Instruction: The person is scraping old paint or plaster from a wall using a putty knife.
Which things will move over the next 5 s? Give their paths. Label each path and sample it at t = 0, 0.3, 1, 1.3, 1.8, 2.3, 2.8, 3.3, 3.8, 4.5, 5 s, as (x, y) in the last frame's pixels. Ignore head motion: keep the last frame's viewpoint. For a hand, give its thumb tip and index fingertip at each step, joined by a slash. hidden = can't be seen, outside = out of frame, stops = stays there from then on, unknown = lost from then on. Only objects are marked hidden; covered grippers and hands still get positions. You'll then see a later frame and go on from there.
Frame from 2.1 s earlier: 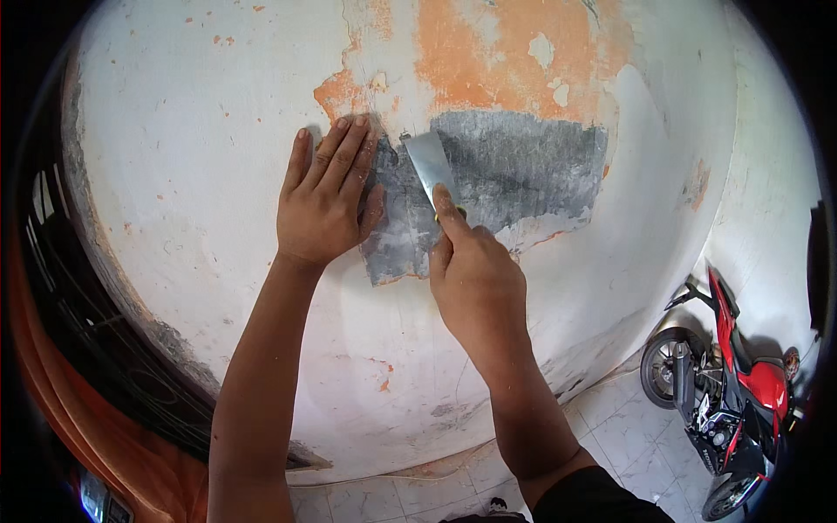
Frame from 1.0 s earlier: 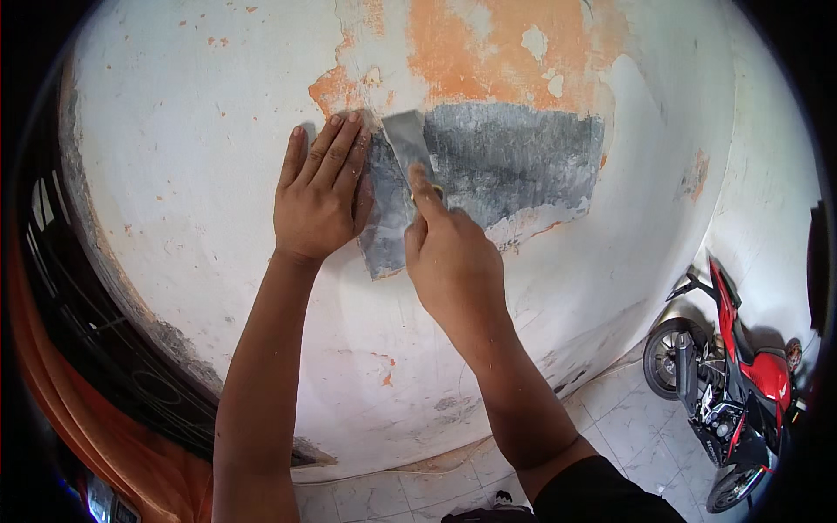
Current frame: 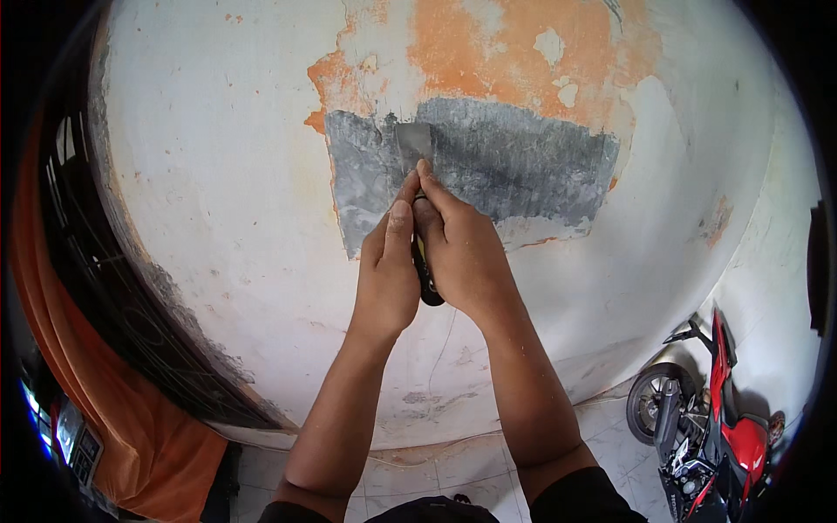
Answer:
metal putty knife with black and yellow handle: (417, 163) (411, 160) (419, 164) (424, 167) (426, 161) (429, 175) (432, 175) (423, 158) stops
left hand: (398, 201)/(414, 176) (429, 233)/(404, 187) (437, 220)/(403, 180) (443, 226)/(409, 182) (445, 219)/(410, 174) (446, 228)/(413, 187) (452, 229)/(419, 195) (443, 219)/(406, 179) (435, 235)/(408, 198) (440, 217)/(405, 175) (438, 220)/(407, 184)
right hand: (421, 206)/(423, 172) (420, 205)/(412, 168) (451, 105)/(435, 69) (454, 105)/(436, 70) (455, 105)/(437, 70) (455, 106)/(436, 68) (452, 106)/(434, 69) (451, 106)/(433, 69) (454, 108)/(437, 70) stops

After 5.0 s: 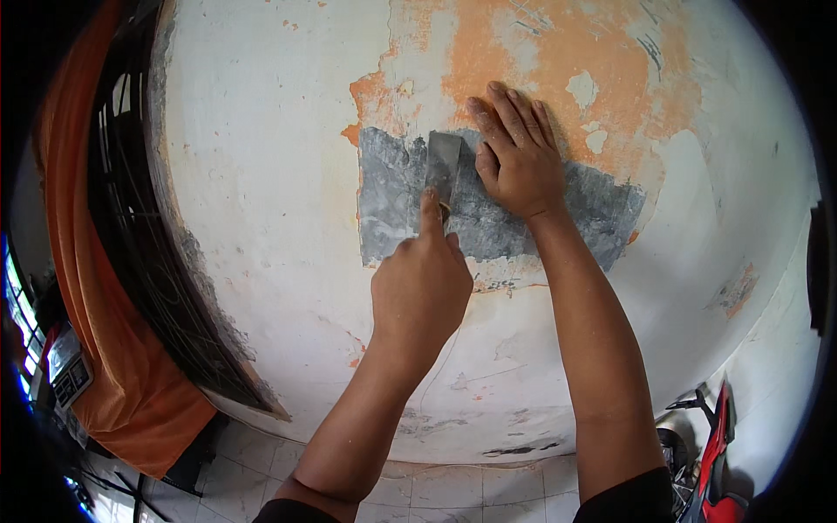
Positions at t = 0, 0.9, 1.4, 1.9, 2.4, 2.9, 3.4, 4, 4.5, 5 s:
metal putty knife with black and yellow handle: (441, 184) (446, 179) (451, 193) (437, 170) (438, 197) (439, 186) (429, 179) (430, 182) (428, 199) (431, 183)
left hand: (448, 244)/(427, 205) (456, 239)/(432, 197) (458, 253)/(432, 208) (447, 231)/(420, 183) (443, 252)/(423, 209) (446, 246)/(423, 201) (436, 242)/(415, 197) (436, 240)/(411, 195) (432, 252)/(409, 206) (433, 246)/(409, 203)

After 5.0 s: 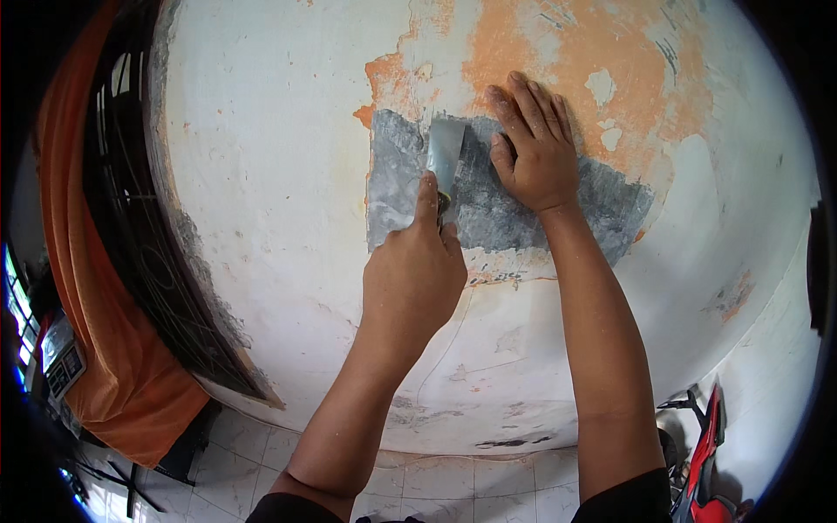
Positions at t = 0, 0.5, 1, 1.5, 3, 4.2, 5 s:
metal putty knife with black and yellow handle: (442, 171) (436, 167) (434, 195) (428, 159) (462, 189) (588, 275) (559, 293)
left hand: (443, 235)/(418, 190) (439, 228)/(417, 184) (439, 243)/(415, 196) (436, 219)/(409, 171) (462, 245)/(443, 201) (544, 275)/(538, 220) (493, 299)/(455, 250)

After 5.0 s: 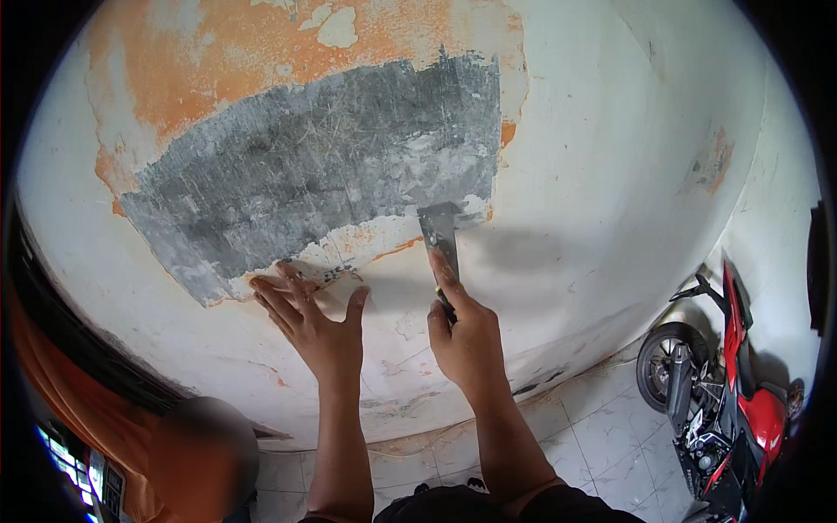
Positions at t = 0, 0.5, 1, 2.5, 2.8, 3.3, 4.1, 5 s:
metal putty knife with black and yellow handle: (443, 251) (451, 265) (446, 264) (444, 271) (443, 270) (439, 261) (425, 261) (413, 248)
left hand: (364, 288)/(278, 263) (369, 277)/(324, 226) (371, 242)/(342, 182) (336, 260)/(302, 211) (324, 267)/(298, 223) (286, 277)/(238, 243) (291, 282)/(250, 245) (298, 280)/(260, 242)
right hand: (439, 310)/(434, 256) (450, 327)/(446, 275) (446, 322)/(438, 269) (444, 331)/(438, 276) (443, 332)/(437, 278) (440, 322)/(432, 269) (422, 324)/(415, 271) (413, 321)/(406, 262)

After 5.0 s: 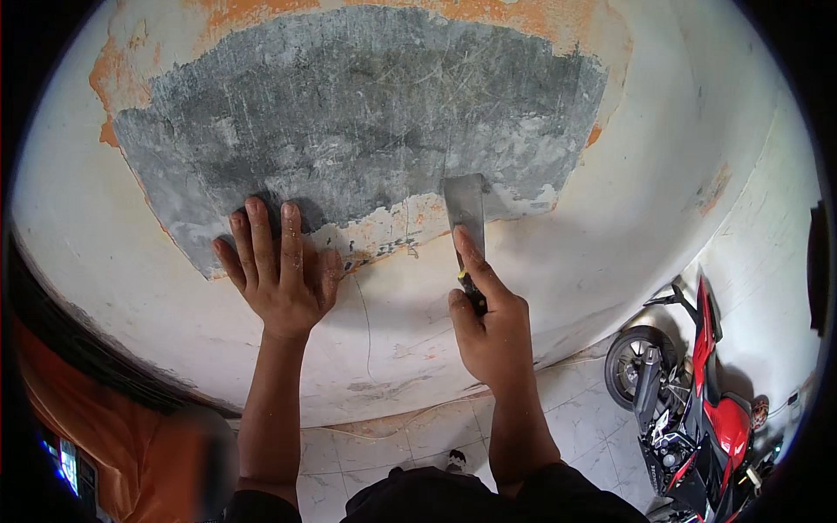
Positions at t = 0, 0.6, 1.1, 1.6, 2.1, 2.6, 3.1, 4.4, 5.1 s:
metal putty knife with black and yellow handle: (468, 229) (483, 262) (478, 260) (475, 251) (478, 263) (474, 250) (471, 218) (463, 257) (465, 260)
right hand: (460, 305)/(460, 243) (476, 312)/(482, 253) (475, 319)/(474, 263) (472, 311)/(470, 253) (472, 317)/(473, 258) (471, 313)/(469, 253) (468, 296)/(463, 228) (459, 311)/(456, 250) (462, 312)/(462, 252)

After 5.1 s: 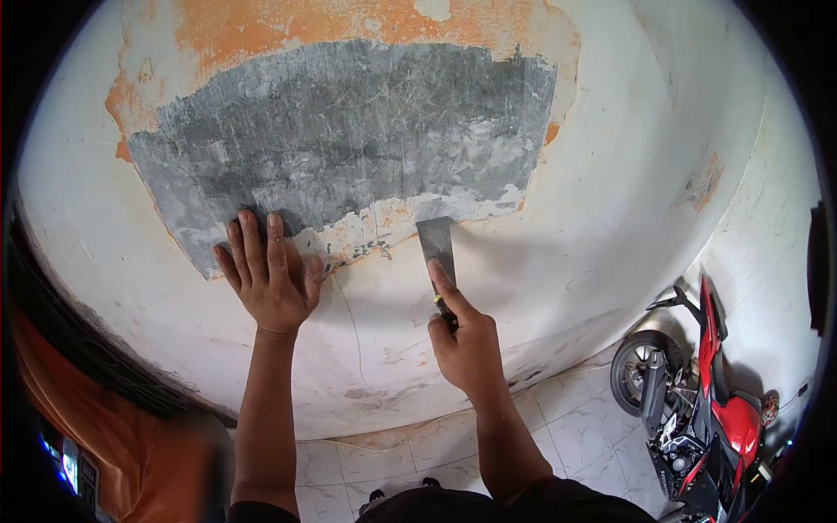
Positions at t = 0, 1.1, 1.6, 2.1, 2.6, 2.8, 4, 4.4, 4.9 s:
metal putty knife with black and yellow handle: (439, 260) (455, 259) (467, 211) (438, 256) (434, 230) (429, 258) (429, 221) (425, 241) (420, 264)
right hand: (439, 311)/(435, 253) (451, 317)/(452, 257) (459, 289)/(462, 229) (438, 312)/(436, 251) (433, 304)/(428, 240) (428, 314)/(423, 254) (426, 298)/(422, 232) (425, 311)/(420, 248) (417, 320)/(412, 260)

